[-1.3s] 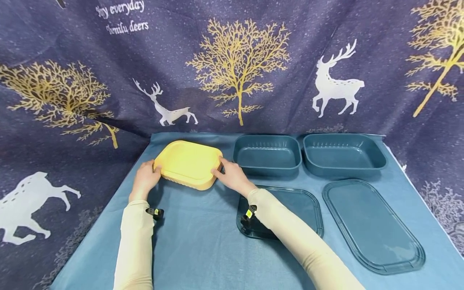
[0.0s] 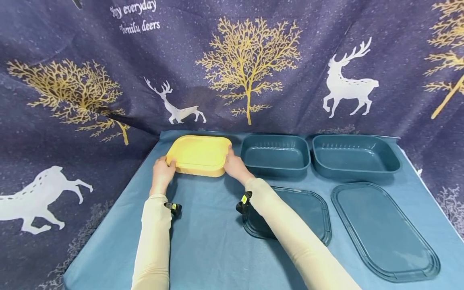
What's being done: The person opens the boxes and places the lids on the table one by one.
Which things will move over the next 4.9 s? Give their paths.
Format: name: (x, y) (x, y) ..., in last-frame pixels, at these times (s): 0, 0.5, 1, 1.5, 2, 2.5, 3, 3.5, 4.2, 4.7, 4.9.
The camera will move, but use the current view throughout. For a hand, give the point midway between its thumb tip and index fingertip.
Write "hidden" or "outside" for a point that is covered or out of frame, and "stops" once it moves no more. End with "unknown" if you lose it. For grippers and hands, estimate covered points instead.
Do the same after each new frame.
left hand: (167, 158) (167, 158) (166, 154) (196, 158) (202, 166) (202, 165) (202, 162) (205, 161) (206, 159) stops
right hand: (227, 149) (222, 155) (220, 164) stops

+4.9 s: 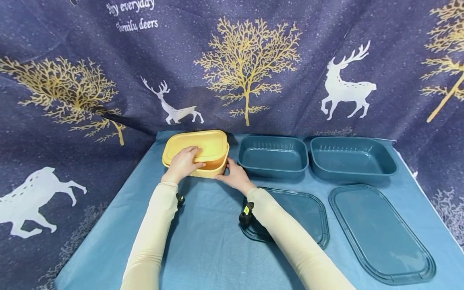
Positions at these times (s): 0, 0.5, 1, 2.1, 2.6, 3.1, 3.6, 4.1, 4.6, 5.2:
yellow plastic lid: (195, 147) (194, 148) (193, 146) (187, 132) (169, 131) (157, 133) (151, 145) (156, 165) (167, 184) (181, 202)
left hand: (202, 157) (199, 157) (197, 153) (180, 137) (158, 133) (140, 131) (129, 138) (138, 153) (156, 167) (178, 182)

